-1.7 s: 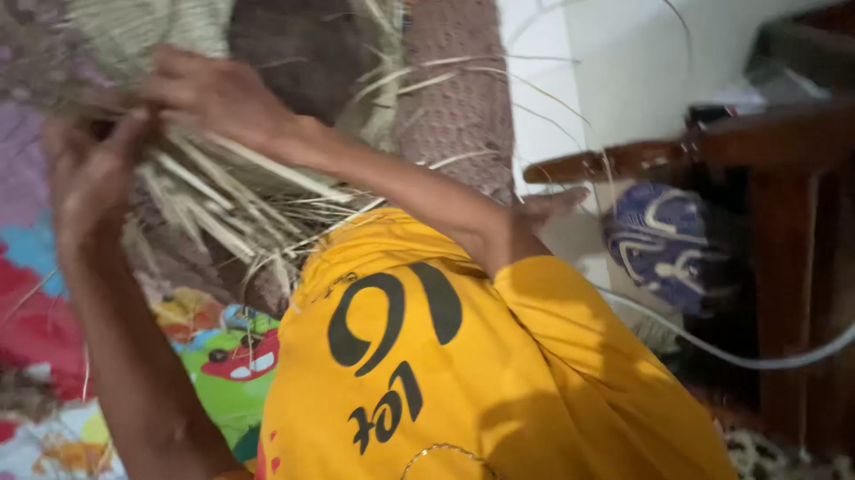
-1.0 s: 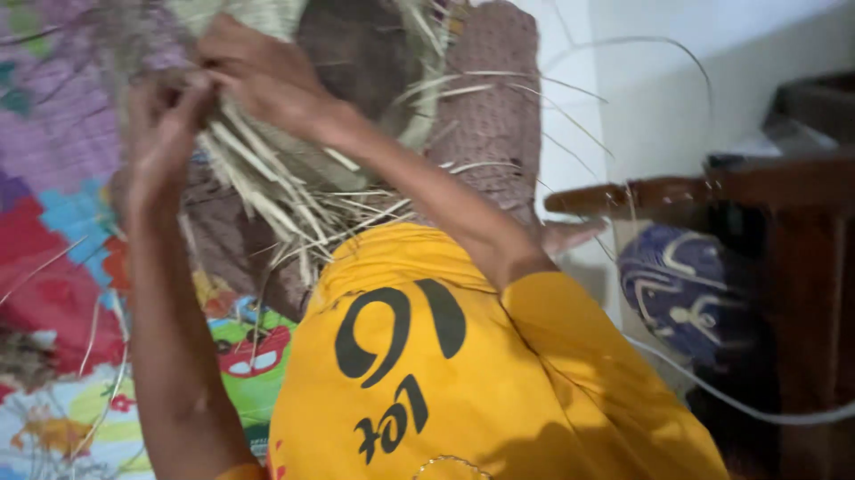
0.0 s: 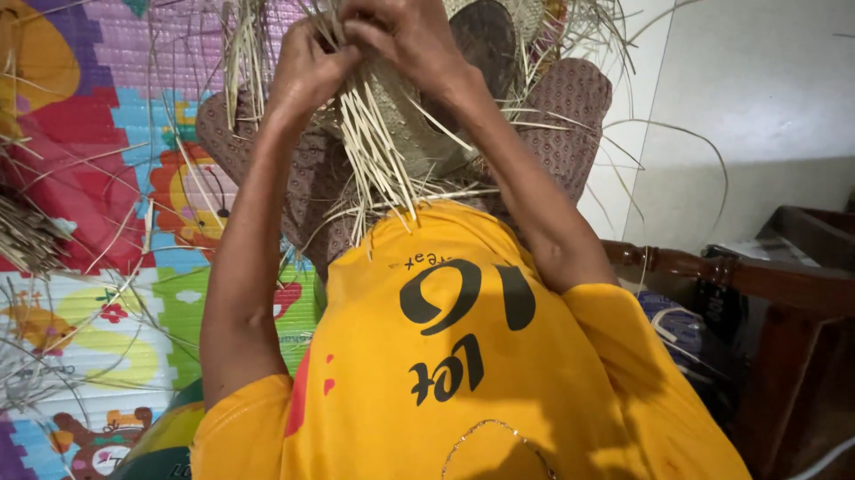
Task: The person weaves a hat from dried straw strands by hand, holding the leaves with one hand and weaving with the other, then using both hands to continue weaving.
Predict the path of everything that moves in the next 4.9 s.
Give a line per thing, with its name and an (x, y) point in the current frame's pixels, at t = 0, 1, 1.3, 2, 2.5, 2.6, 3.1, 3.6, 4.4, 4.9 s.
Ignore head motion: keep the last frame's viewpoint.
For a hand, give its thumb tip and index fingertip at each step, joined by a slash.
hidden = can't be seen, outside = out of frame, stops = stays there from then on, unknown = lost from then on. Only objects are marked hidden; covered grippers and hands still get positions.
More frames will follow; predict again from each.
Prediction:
partly woven straw hat: (414, 80) (422, 55) stops
left hand: (361, 46)/(360, 41) (364, 38)/(359, 41) (353, 49)/(342, 39) (357, 56)/(362, 51) (359, 45)/(358, 38) (365, 44)/(363, 33) (363, 40)/(365, 34) (355, 41)/(355, 60) (363, 44)/(366, 43) (361, 39)/(362, 36)
right hand: (346, 26)/(347, 32) (369, 44)/(365, 30) (377, 55)/(377, 55) outside (389, 36)/(383, 22) (374, 44)/(372, 23) (353, 16)/outside (310, 43)/(313, 37) (365, 95)/(370, 56) (325, 153)/(324, 155)

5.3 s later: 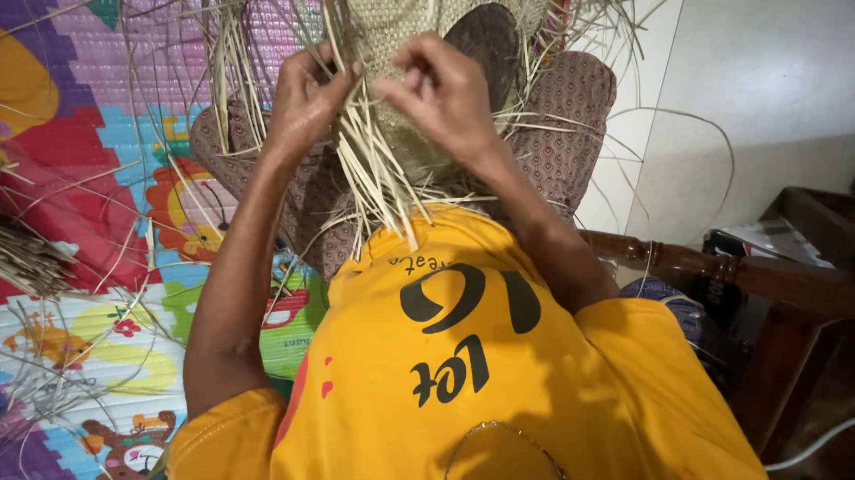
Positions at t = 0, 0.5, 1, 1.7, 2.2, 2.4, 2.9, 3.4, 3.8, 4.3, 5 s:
left hand: (357, 63)/(356, 68) (356, 68)/(355, 81) (345, 77)/(325, 60) (316, 82)/(319, 88) (340, 81)/(329, 84) (342, 76)/(338, 91) (346, 80)/(335, 94) (340, 82)/(338, 97) (337, 75)/(325, 95) (336, 72)/(311, 93) (344, 73)/(341, 85)
right hand: (377, 81)/(395, 65) (358, 101)/(348, 71) (263, 160)/(262, 159) (380, 85)/(366, 63) (350, 71)/(348, 66) (367, 32)/(370, 25) (357, 78)/(361, 57) (351, 72)/(349, 69) (374, 98)/(376, 81) (374, 81)/(373, 75) (372, 78)/(373, 80)

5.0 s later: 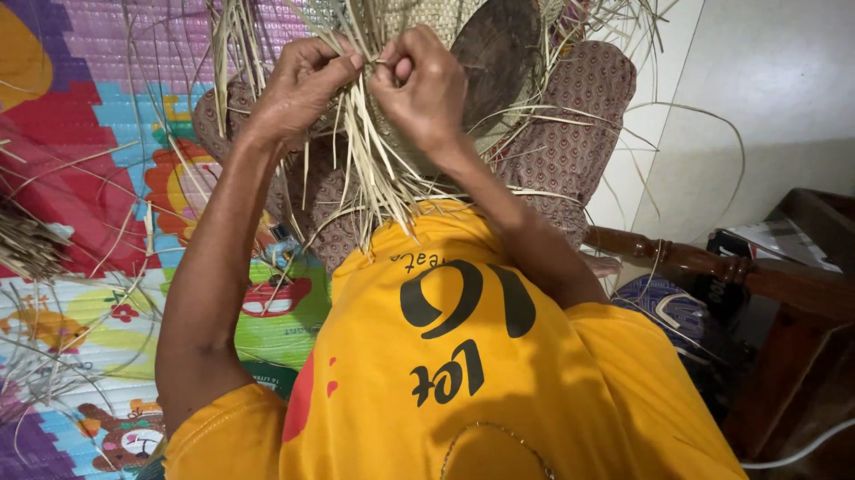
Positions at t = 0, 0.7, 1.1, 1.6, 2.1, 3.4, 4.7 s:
left hand: (364, 59)/(361, 71) (360, 54)/(338, 84) (356, 60)/(347, 79) (361, 57)/(357, 81) (361, 59)/(345, 87) (352, 60)/(337, 54) (341, 67)/(337, 72)
right hand: (391, 64)/(393, 67) (383, 67)/(387, 53) (402, 55)/(392, 54) (386, 32)/(371, 31) (381, 45)/(368, 38) (396, 60)/(391, 52) (372, 58)/(374, 48)

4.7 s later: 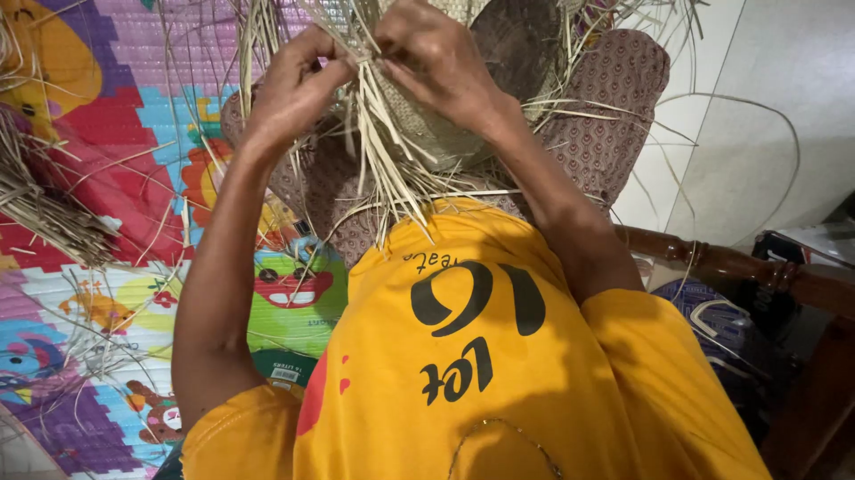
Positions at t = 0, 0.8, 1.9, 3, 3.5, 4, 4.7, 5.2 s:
left hand: (348, 65)/(345, 70) (365, 58)/(369, 68) (360, 66)/(356, 81) (348, 70)/(354, 79) (361, 64)/(357, 51) (358, 64)/(355, 69) stops
right hand: (378, 55)/(378, 45) (367, 54)/(372, 41) (359, 42)/(367, 49) (376, 85)/(372, 61) (373, 71)/(363, 61) (381, 68)/(359, 44) (375, 54)/(372, 52) (368, 50)/(376, 39)

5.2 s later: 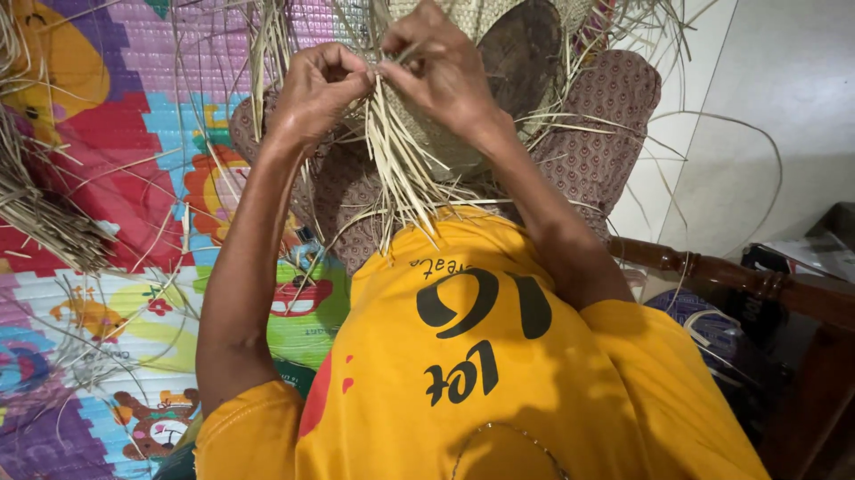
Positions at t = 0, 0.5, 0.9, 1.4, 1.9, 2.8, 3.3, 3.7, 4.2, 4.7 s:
left hand: (367, 78)/(363, 78) (373, 80)/(369, 84) (371, 73)/(372, 82) (377, 75)/(375, 79) (370, 76)/(367, 74) (372, 72)/(373, 83) (370, 66)/(368, 67) (381, 65)/(381, 71) stops
right hand: (382, 60)/(391, 50) (355, 68)/(364, 46) (383, 80)/(381, 72) (381, 87)/(371, 69) (375, 67)/(379, 47) (375, 46)/(372, 39) (391, 78)/(387, 78) (377, 59)/(382, 56) (388, 62)/(393, 47) (384, 66)/(397, 58)

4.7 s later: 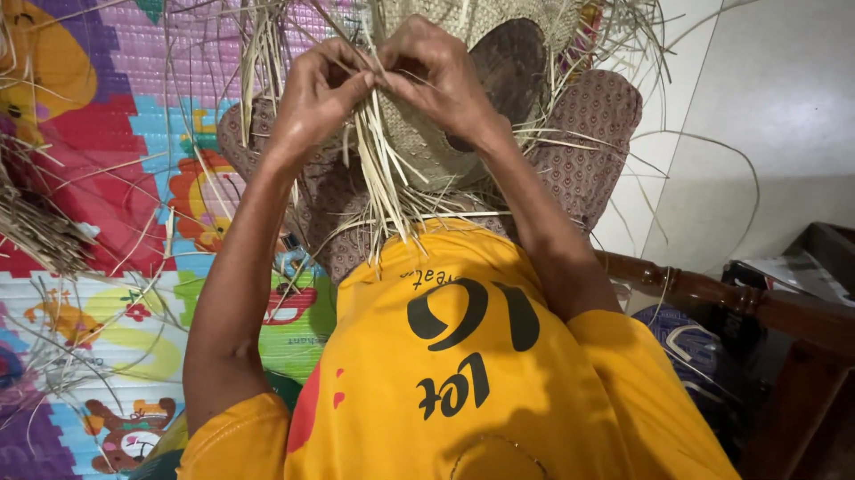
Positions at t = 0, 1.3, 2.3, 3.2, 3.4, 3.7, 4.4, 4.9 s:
right hand: (370, 76)/(382, 68) (378, 67)/(381, 64) (398, 87)/(401, 83) (390, 83)/(395, 82) (389, 84)/(396, 85) (388, 85)/(395, 75) (399, 91)/(398, 73) (398, 93)/(410, 75)

